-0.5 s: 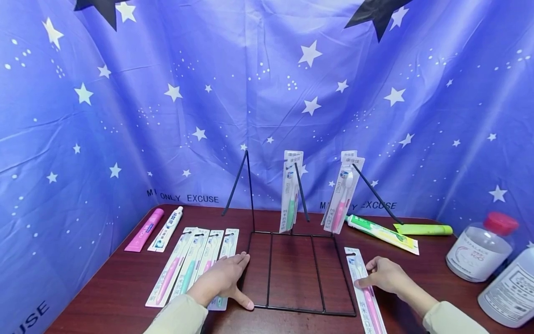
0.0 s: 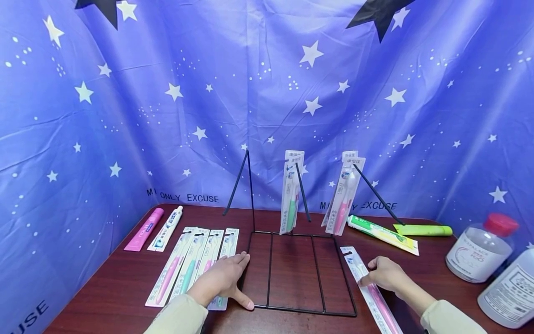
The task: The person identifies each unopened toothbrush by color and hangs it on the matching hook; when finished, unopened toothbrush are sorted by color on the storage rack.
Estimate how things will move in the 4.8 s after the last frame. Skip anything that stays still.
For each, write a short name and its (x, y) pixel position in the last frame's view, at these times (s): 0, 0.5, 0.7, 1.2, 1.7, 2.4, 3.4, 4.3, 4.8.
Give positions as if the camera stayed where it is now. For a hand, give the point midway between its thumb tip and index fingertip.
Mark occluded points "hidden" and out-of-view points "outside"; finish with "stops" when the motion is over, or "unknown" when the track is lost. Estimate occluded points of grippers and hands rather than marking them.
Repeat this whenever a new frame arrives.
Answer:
packaged pink toothbrush: (370, 291) (369, 287) (370, 285) (382, 277) (395, 271) (421, 272) (376, 248) (351, 209) (348, 202)
right hand: (369, 279) (370, 278) (372, 274) (385, 263) (406, 259) (436, 272) (390, 243) (364, 206) (358, 200)

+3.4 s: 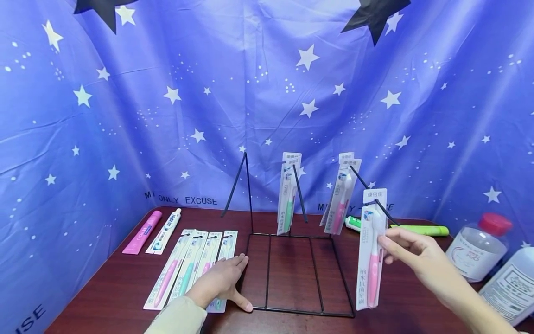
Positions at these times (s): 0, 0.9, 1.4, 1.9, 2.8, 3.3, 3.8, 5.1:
packaged pink toothbrush: (372, 248) (348, 210) (345, 203) stops
right hand: (386, 242) (360, 206) (355, 201) (361, 201) (358, 276) (349, 290) stops

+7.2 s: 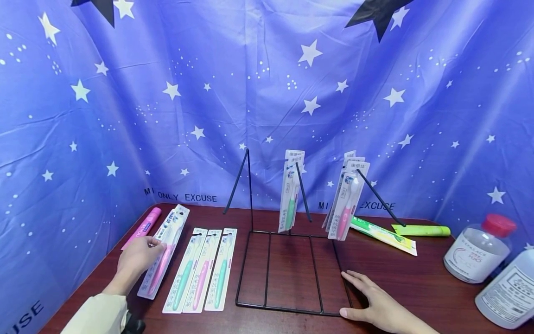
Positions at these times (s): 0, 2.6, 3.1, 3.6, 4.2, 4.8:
packaged pink toothbrush: (165, 251) (381, 268) (375, 261) (369, 240) (360, 218) (354, 208)
left hand: (162, 249) (370, 281) (369, 272) (362, 250) (356, 228) (352, 218)

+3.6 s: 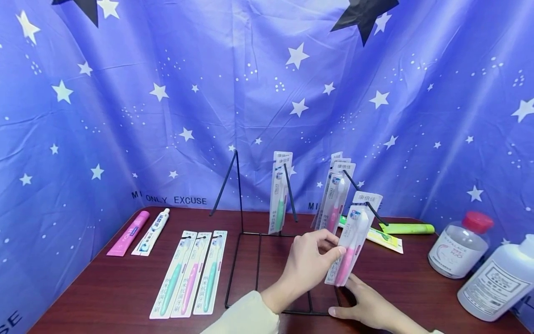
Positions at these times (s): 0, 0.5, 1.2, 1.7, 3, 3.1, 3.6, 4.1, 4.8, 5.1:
packaged pink toothbrush: (355, 238) (346, 218) (341, 208) (341, 206) stops
packaged green toothbrush: (175, 274) (175, 274) (175, 274) (175, 274) (175, 274) (175, 274) (175, 274) (174, 273) (168, 270) (168, 262)
left hand: (348, 249) (343, 227) (340, 217) (339, 216) (271, 239) (255, 239) (183, 247) (176, 263) (170, 260) (172, 250)

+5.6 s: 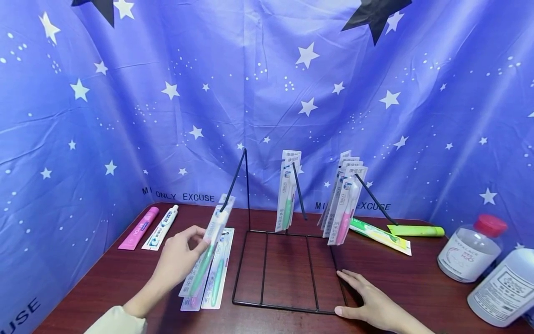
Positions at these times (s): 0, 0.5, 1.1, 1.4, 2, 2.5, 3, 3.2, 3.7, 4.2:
packaged green toothbrush: (209, 247) (248, 250) (289, 265) (289, 256) (292, 240) (287, 214) (290, 202) (288, 198) stops
left hand: (211, 240) (248, 252) (287, 272) (288, 261) (293, 241) (288, 214) (289, 203) (288, 200) (285, 203) (261, 215)

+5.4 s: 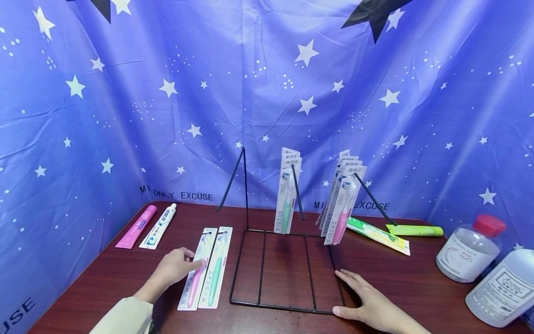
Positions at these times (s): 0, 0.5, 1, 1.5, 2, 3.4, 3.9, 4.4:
packaged pink toothbrush: (199, 268) (198, 268) (196, 267) (192, 264) (193, 257) (295, 277) (349, 275) (372, 265)
left hand: (200, 263) (199, 266) (194, 261) (193, 261) (193, 253) (293, 286) (341, 285) (361, 276)

